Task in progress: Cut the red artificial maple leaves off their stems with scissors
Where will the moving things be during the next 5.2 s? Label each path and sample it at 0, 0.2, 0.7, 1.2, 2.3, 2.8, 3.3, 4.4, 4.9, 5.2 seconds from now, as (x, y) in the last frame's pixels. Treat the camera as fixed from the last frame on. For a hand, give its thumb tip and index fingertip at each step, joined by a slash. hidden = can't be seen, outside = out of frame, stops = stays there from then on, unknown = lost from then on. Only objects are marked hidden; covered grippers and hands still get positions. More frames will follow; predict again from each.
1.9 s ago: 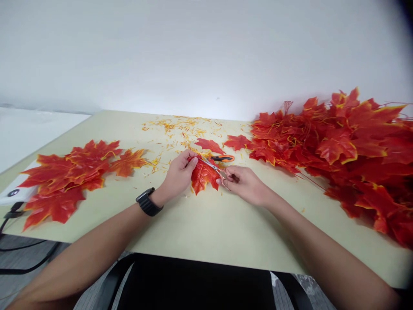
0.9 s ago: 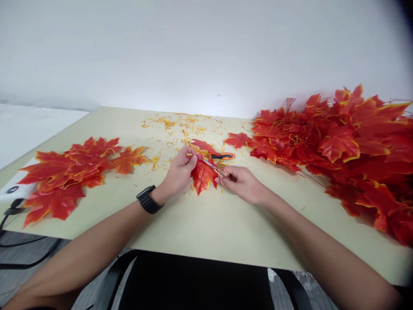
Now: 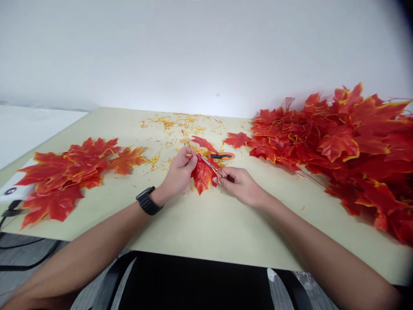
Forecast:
metal scissors: (215, 169) (215, 170) (217, 169) (216, 169) (216, 171) (217, 172) (217, 173) (246, 147) (254, 139) (242, 151)
red maple sprig with two leaves: (203, 176) (202, 176) (206, 174) (205, 174) (206, 177) (207, 178) (206, 179) (218, 164) (256, 176) (252, 185)
left hand: (202, 155)/(195, 158) (201, 155)/(195, 158) (205, 155)/(201, 160) (203, 157)/(201, 161) (204, 161)/(201, 166) (204, 161)/(205, 165) (204, 162)/(205, 166) (205, 164)/(204, 163) (213, 211)/(210, 214) (198, 203)/(199, 196)
right hand: (218, 179)/(226, 185) (219, 179)/(227, 185) (218, 177)/(229, 183) (218, 176)/(230, 183) (217, 178)/(228, 185) (216, 180)/(230, 184) (218, 179)/(228, 186) (232, 162)/(243, 165) (248, 159)/(252, 159) (241, 167)/(248, 164)

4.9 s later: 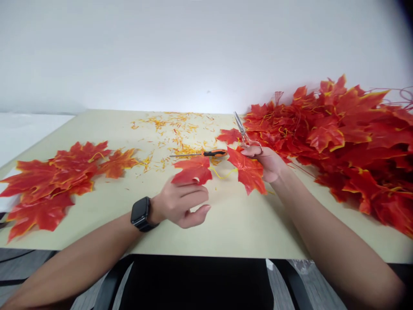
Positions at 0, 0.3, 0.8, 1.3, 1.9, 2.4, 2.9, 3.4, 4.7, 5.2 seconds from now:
metal scissors: (244, 135) (233, 148) (226, 156) (243, 137) (232, 147) (227, 150) (225, 153) (218, 157) (220, 155) (222, 155)
red maple sprig with two leaves: (248, 171) (244, 180) (227, 190) (211, 163) (203, 163) (202, 165) (202, 167) (199, 176) (197, 173) (197, 171)
left hand: (207, 209)/(204, 211) (190, 202)/(191, 195) (214, 179)/(210, 151) (206, 161)/(200, 166) (199, 163)/(194, 166) (197, 165)/(193, 164) (203, 161)/(196, 167) (201, 160)/(198, 156) (199, 159)/(194, 168) (197, 157)/(192, 166)
right hand: (239, 155)/(243, 155) (233, 163)/(240, 159) (223, 171)/(232, 168) (231, 146)/(236, 152) (223, 154)/(231, 162) (219, 159)/(227, 165) (217, 162)/(230, 167) (213, 168)/(227, 173) (215, 166)/(228, 170) (215, 160)/(230, 171)

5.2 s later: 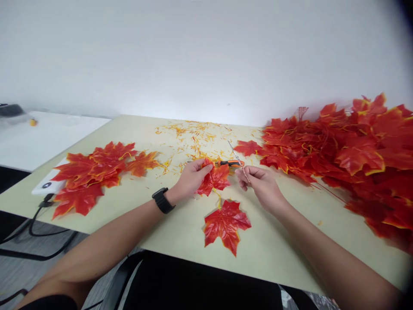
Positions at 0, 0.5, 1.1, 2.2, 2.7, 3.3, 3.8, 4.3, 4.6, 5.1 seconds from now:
metal scissors: (241, 166) (227, 174) (227, 176) (227, 177) (225, 178) (224, 178) (224, 178) (235, 164) (235, 164) (248, 159)
right hand: (234, 170)/(248, 183) (226, 182)/(241, 189) (228, 183)/(240, 189) (227, 184)/(239, 190) (225, 184)/(238, 191) (226, 185)/(237, 191) (226, 185)/(236, 192) (235, 175)/(244, 182) (235, 173)/(246, 182) (241, 162)/(244, 176)

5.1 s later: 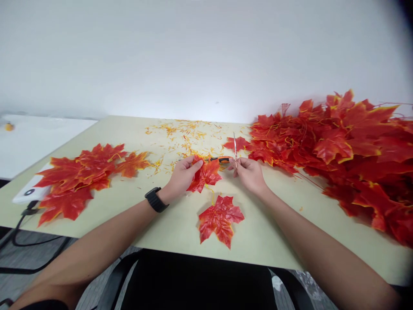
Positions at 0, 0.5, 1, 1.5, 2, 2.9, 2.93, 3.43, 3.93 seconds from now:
metal scissors: (236, 154) (246, 147) (243, 148) (240, 153) (243, 148) (251, 147) (251, 147) (254, 146) (255, 145)
red maple sprig with two leaves: (206, 174) (207, 175) (201, 171) (199, 170) (202, 172) (205, 173) (205, 173) (211, 171) (199, 166)
left hand: (205, 161)/(201, 168) (208, 162)/(202, 170) (201, 158)/(198, 164) (198, 158)/(196, 163) (204, 162)/(199, 167) (204, 165)/(197, 156) (204, 165)/(198, 156) (204, 172)/(207, 164) (198, 157)/(195, 158)
right hand: (228, 157)/(233, 171) (236, 152)/(238, 165) (234, 153)/(236, 166) (236, 157)/(237, 166) (237, 158)/(237, 164) (245, 155)/(245, 163) (245, 155)/(244, 163) (246, 154)/(244, 162) (244, 150)/(246, 163)

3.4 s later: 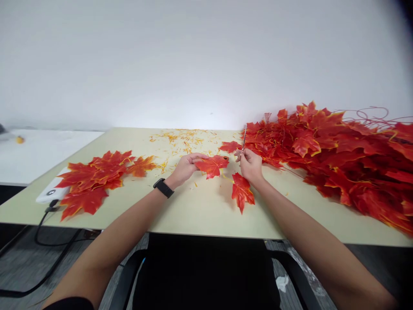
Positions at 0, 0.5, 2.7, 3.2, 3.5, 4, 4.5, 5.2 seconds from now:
metal scissors: (244, 145) (245, 144) (216, 165) stops
red maple sprig with two leaves: (212, 165) (201, 161) (204, 167) stops
left hand: (206, 167)/(208, 161) (200, 153)/(198, 155) (205, 156)/(199, 159) (206, 157)/(202, 163) stops
right hand: (238, 152)/(237, 159) (237, 148)/(239, 159) (218, 174)/(228, 175) stops

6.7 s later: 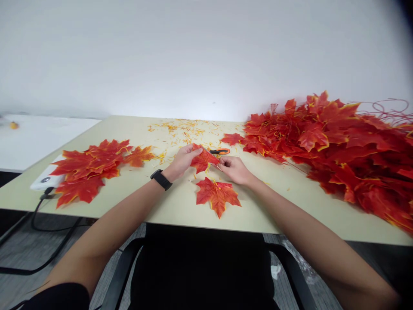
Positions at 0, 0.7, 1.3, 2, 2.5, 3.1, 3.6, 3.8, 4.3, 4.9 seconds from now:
metal scissors: (218, 162) (219, 162) (218, 163) (218, 163) (219, 163) (218, 163) (219, 164) (219, 165) (216, 155) (225, 153)
right hand: (216, 164)/(227, 168) (218, 166)/(227, 168) (218, 166)/(227, 168) (219, 167)/(226, 168) (217, 167)/(226, 169) (216, 167)/(224, 170) (215, 167)/(223, 171) (214, 166)/(223, 171) (217, 161)/(225, 167) (220, 154)/(231, 162)

